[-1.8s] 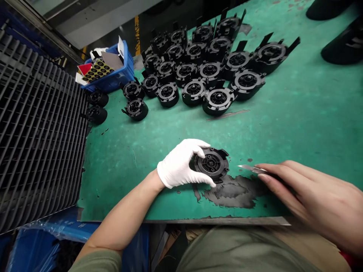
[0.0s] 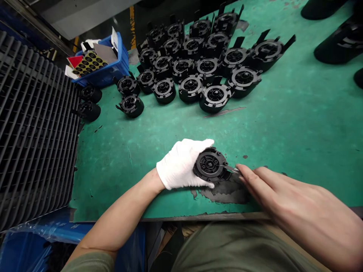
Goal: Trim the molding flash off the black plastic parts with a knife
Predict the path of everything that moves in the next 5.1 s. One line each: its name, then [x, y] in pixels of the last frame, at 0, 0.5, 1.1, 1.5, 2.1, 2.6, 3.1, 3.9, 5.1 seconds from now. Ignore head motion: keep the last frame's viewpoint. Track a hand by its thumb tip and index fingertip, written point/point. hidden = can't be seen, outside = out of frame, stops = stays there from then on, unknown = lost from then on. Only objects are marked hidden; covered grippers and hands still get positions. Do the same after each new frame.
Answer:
round black plastic part: [209, 165] [209, 164] [210, 164] [209, 165] [206, 159] [208, 163] [208, 163] [215, 162] [218, 163]
metal utility knife: [235, 172] [235, 171] [233, 170] [231, 170] [252, 172] [228, 171] [226, 170] [235, 159] [233, 158]
left hand: [218, 192]/[213, 143] [219, 192]/[214, 146] [218, 192]/[213, 145] [217, 190]/[217, 144] [219, 189]/[204, 140] [221, 192]/[208, 158] [223, 190]/[212, 156] [225, 176]/[215, 148] [221, 171]/[219, 148]
right hand: [275, 188]/[240, 168] [277, 187]/[242, 168] [276, 185]/[240, 168] [273, 181]/[238, 167] [257, 180]/[244, 165] [252, 180]/[231, 172] [252, 177]/[236, 176] [260, 161]/[240, 158] [256, 160]/[240, 160]

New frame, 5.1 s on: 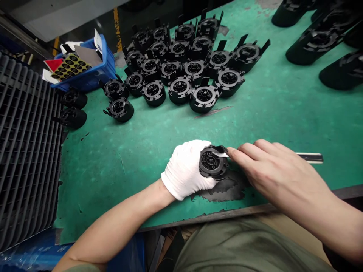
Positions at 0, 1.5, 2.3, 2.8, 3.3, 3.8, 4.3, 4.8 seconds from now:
metal utility knife: [226, 156] [231, 155] [228, 156] [242, 156] [234, 156] [232, 155] [231, 155] [243, 155]
left hand: [216, 169]/[212, 146] [219, 171]/[213, 152] [219, 174]/[216, 153] [224, 174]/[213, 154] [223, 176]/[211, 156] [220, 174]/[211, 156] [221, 173]/[209, 158] [227, 183]/[205, 158]
right hand: [247, 156]/[232, 156] [251, 165]/[232, 153] [253, 162]/[231, 153] [253, 168]/[239, 151] [241, 166]/[235, 155] [259, 164]/[239, 161] [260, 159]/[238, 156] [253, 162]/[242, 155]

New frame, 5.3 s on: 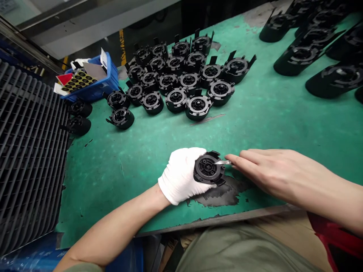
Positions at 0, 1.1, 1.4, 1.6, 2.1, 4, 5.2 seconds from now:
metal utility knife: [226, 162] [226, 160] [226, 164] [230, 162] [224, 170] [223, 161] [283, 192]
left hand: [221, 180]/[209, 163] [220, 179]/[209, 164] [218, 177]/[209, 164] [219, 180]/[207, 161] [224, 186]/[208, 158] [218, 186]/[212, 158] [215, 194]/[205, 148]
right hand: [251, 163]/[231, 160] [254, 160]/[230, 159] [257, 162]/[228, 163] [248, 165]/[231, 162] [245, 175]/[226, 166] [245, 155]/[233, 163] [270, 178]/[256, 162]

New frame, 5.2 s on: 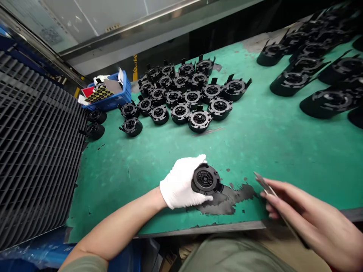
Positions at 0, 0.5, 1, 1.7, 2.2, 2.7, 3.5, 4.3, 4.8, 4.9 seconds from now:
round black plastic part: [205, 179] [208, 176] [214, 175] [216, 179] [215, 179] [218, 176] [218, 176] [219, 177] [213, 165] [215, 168]
metal utility knife: [278, 206] [267, 202] [257, 198] [235, 183] [233, 182] [235, 182] [238, 183] [236, 181] [251, 165] [247, 170]
left hand: [213, 202]/[204, 158] [225, 205]/[201, 158] [225, 208]/[222, 161] [229, 210]/[224, 169] [227, 209]/[224, 168] [237, 209]/[223, 170] [232, 209]/[224, 166] [235, 209]/[222, 171] [234, 198]/[214, 154] [233, 197]/[213, 153]

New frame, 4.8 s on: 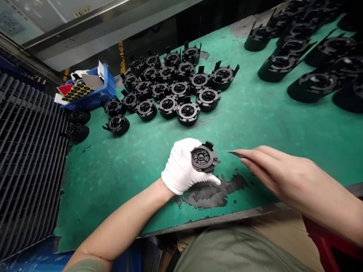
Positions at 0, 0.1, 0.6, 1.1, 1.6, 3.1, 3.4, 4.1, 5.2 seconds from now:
round black plastic part: [203, 158] [205, 160] [207, 164] [206, 164] [207, 165] [210, 166] [208, 161] stops
metal utility knife: [239, 155] [236, 160] [222, 169] [222, 169] [220, 166] [225, 163] [228, 153] [224, 161] [223, 161]
left hand: [224, 189]/[204, 147] [224, 188]/[203, 146] [223, 193]/[206, 144] [225, 192]/[208, 143] [223, 189]/[207, 145] [221, 182]/[220, 155] [224, 182]/[212, 148] [218, 180]/[205, 142] [218, 178]/[206, 142]
right hand: [244, 167]/[231, 158] [244, 168]/[231, 157] [241, 171]/[227, 168] [242, 172]/[227, 169] [240, 170]/[229, 171] [246, 160]/[236, 167] [237, 155]/[231, 157] [244, 164]/[228, 162] [250, 165]/[228, 163]

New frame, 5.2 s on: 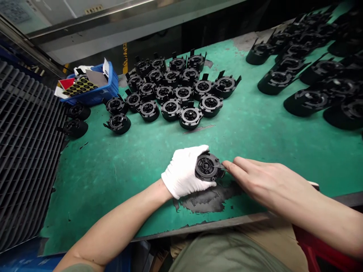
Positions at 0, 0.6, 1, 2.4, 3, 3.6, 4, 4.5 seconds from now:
metal utility knife: [222, 166] [232, 175] [224, 177] [219, 172] [249, 167] [229, 170] [227, 170] [225, 171]
left hand: [217, 183]/[207, 146] [221, 185]/[204, 149] [227, 194]/[208, 162] [222, 180]/[201, 159] [211, 183]/[216, 149] [219, 193]/[216, 153] stops
right hand: [249, 172]/[228, 168] [237, 178]/[229, 168] [255, 191]/[226, 172] [241, 187]/[225, 176] [256, 180]/[244, 166] [250, 167]/[225, 163] [254, 166]/[226, 164] [259, 165]/[225, 164]

